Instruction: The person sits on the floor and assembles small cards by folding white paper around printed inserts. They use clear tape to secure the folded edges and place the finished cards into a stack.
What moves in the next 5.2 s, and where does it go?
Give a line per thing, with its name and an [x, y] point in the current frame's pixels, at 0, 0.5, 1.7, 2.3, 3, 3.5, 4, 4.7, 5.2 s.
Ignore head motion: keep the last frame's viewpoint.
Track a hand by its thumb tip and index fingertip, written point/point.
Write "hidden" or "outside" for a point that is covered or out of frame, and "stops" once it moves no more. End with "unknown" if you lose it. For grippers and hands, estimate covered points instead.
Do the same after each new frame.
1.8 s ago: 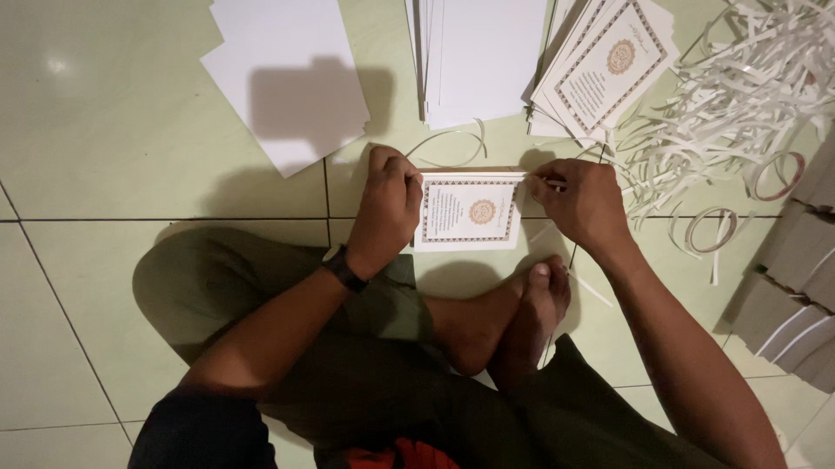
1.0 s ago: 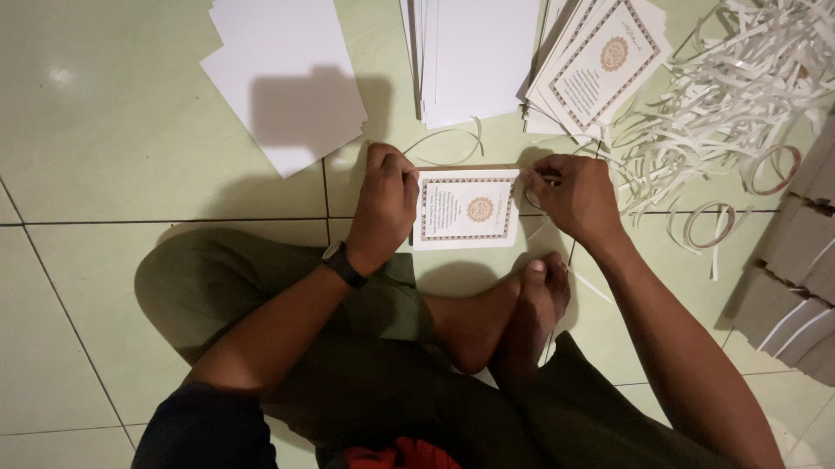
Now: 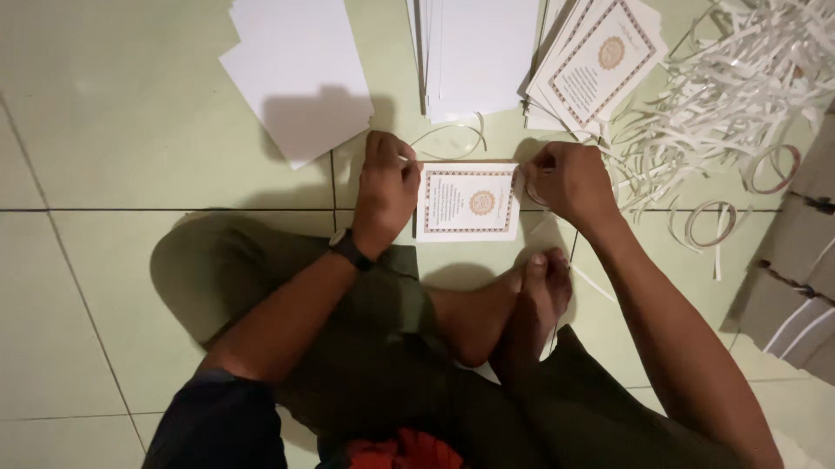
booklet with ornate border and gold medallion: [468, 201] [479, 209] [492, 229] [492, 229] [492, 229] [492, 229] [492, 229] [467, 206] [469, 204]
thin tape roll: [543, 186] [541, 184] [539, 189] [528, 181] [560, 229] [584, 257] [592, 211] stops
left hand: [412, 161]/[407, 163] [511, 165]/[503, 170] [518, 175]/[522, 170] [526, 168]/[522, 163] [585, 243]/[596, 227] [625, 266]/[646, 212] [421, 177]/[410, 176] [410, 177]/[413, 168] [405, 176]/[411, 179]
right hand: [530, 168]/[534, 169] [528, 171]/[532, 167] [534, 175]/[533, 173] [525, 177]/[532, 171] [613, 208]/[599, 197] [630, 264]/[621, 221] [588, 212]/[602, 194] [436, 173]/[440, 171] [431, 170]/[436, 176]

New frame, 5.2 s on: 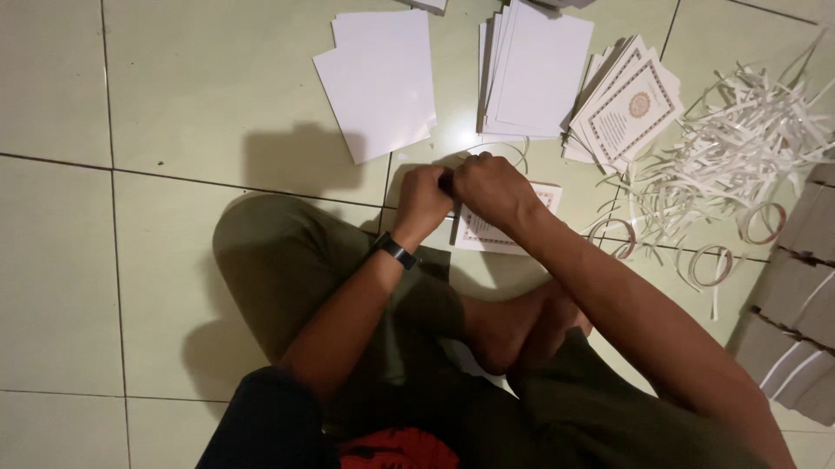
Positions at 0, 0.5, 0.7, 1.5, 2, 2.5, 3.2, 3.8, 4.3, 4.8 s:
folded white sheet with gold print inside: [541, 68] [541, 68] [541, 68] [530, 75] [495, 69] [556, 104] [504, 226] [502, 250] [514, 261] [495, 274]
left hand: [450, 186]/[455, 189] [454, 189]/[463, 183] [459, 185]/[464, 176] [620, 79]/[628, 64] [499, 150]/[546, 77] [579, 152]/[594, 152] [476, 226]/[466, 194] [491, 219]/[489, 201] [560, 325]/[583, 287] [527, 274]/[512, 249]
right hand: [474, 182]/[478, 188] [467, 182]/[476, 177] [517, 172]/[523, 158] [715, 234]/[697, 238] [709, 248]/[703, 243] [709, 243]/[710, 234] [569, 256]/[581, 234] [567, 248]/[570, 259] [569, 256]/[574, 265] [549, 296]/[549, 249]

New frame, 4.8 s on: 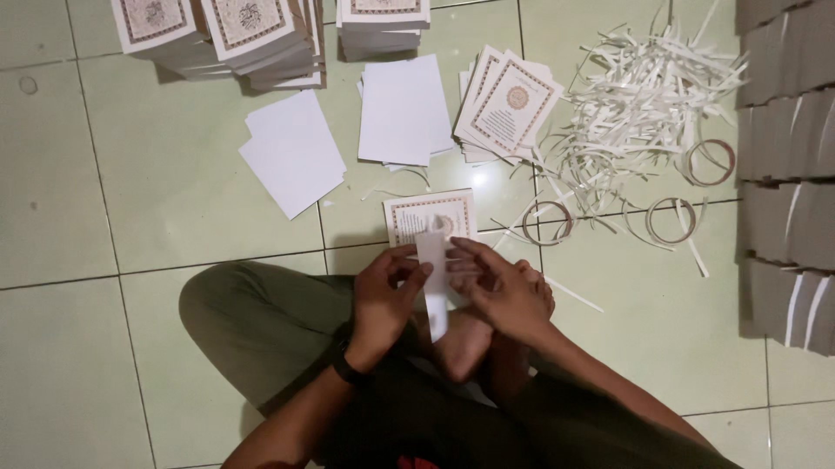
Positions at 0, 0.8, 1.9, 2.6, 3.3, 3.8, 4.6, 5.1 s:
folded white sheet with gold print inside: [434, 280] [438, 264] [436, 251] [428, 288] [437, 273] [431, 233] [431, 223] [432, 224]
left hand: [428, 266]/[416, 249] [446, 261]/[444, 247] [355, 223]/[350, 212] [400, 287]/[383, 269] [399, 246]/[394, 243] [388, 216]/[385, 209] [389, 209]/[384, 208] [390, 209]/[385, 208]
right hand: [461, 283]/[452, 240] [475, 286]/[463, 242] [519, 251]/[525, 230] [476, 298]/[479, 255] [477, 249]/[478, 232] [470, 208]/[477, 199] [471, 204]/[479, 198] [473, 201]/[480, 198]

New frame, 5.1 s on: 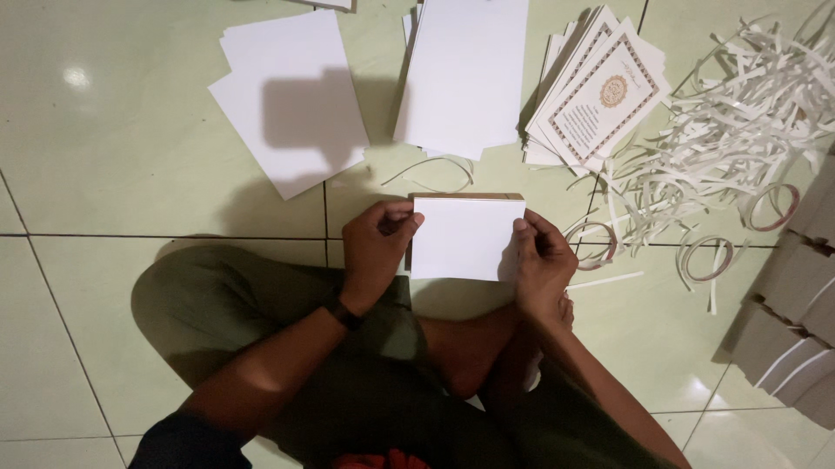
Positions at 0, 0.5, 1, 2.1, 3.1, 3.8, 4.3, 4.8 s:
booklet with ornate border and gold medallion: [467, 234] [467, 234] [467, 234] [465, 237] [465, 237] [512, 314] [530, 291] [529, 294]
folded white sheet with gold print inside: [467, 240] [468, 240] [468, 240] [464, 240] [464, 237] [511, 312] [532, 285] [532, 287]
left hand: [419, 214]/[411, 206] [418, 213]/[412, 205] [418, 212]/[411, 205] [418, 212]/[398, 193] [422, 191]/[407, 190] [498, 322]/[496, 252] [493, 298]/[498, 286] [505, 306]/[513, 288]
right hand: [521, 221]/[528, 214] [523, 220]/[528, 214] [523, 217]/[528, 213] [523, 223]/[531, 216] [511, 193]/[514, 196] [516, 321]/[527, 287] [544, 311]/[594, 264] [549, 310]/[581, 270]

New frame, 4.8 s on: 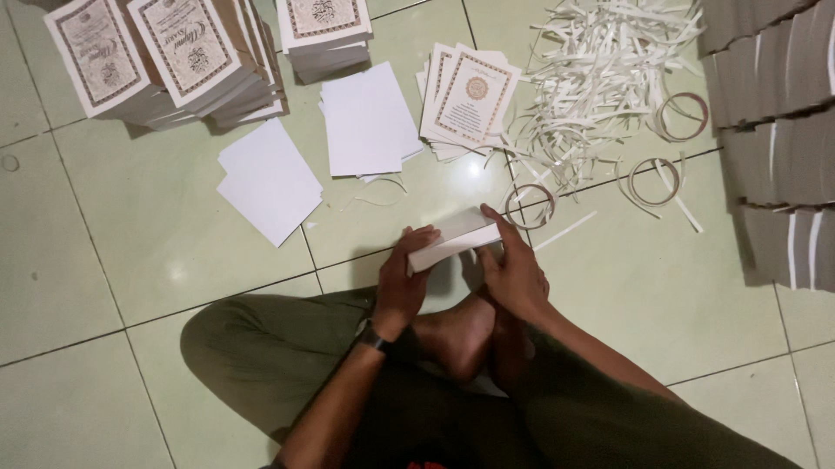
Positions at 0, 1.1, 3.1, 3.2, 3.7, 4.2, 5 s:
booklet with ornate border and gold medallion: [454, 240] [805, 273] hidden hidden hidden hidden hidden
folded white sheet with gold print inside: [454, 233] [807, 275] hidden hidden hidden hidden hidden
booklet with ornate border and calligraphy title: [322, 14] [322, 14] [322, 14] [322, 14] outside [334, 95] [422, 306]
left hand: [438, 255]/[435, 236] [760, 275]/[758, 233] [331, 206]/[330, 214] [327, 201]/[320, 218] [276, 164]/[278, 198] [278, 174]/[260, 166] [419, 304]/[412, 261]
right hand: [484, 252]/[487, 207] outside unknown

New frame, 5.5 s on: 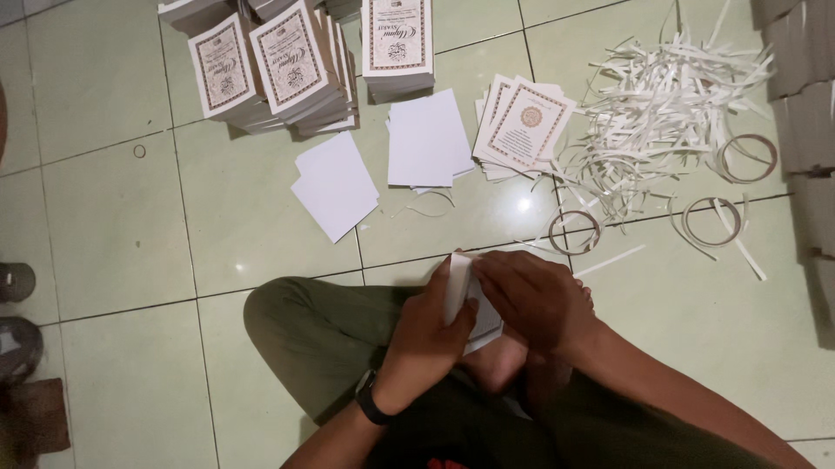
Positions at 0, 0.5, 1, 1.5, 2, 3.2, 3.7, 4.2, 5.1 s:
booklet with ornate border and calligraphy title: [467, 297] [468, 284] [467, 282] [467, 270] [468, 258] [465, 252] [459, 249] [452, 253] [441, 263]
folded white sheet: [334, 194] [334, 194] [334, 194] [334, 194] [334, 194] [334, 194] [334, 194] [338, 195] [439, 214]
left hand: [470, 303]/[461, 252] [471, 305]/[457, 249] [479, 295]/[455, 244] [482, 282]/[453, 237] [487, 281]/[460, 228] [439, 236]/[428, 223] [430, 231]/[421, 225] [423, 237]/[417, 229] [460, 268]/[414, 218]
right hand: [489, 275]/[480, 263] [490, 273]/[486, 269] [493, 266]/[484, 257] [488, 260]/[484, 255] [490, 258]/[482, 255] [649, 163]/[655, 153] [418, 178]/[407, 142] [374, 214]/[361, 197] [471, 224]/[476, 199]

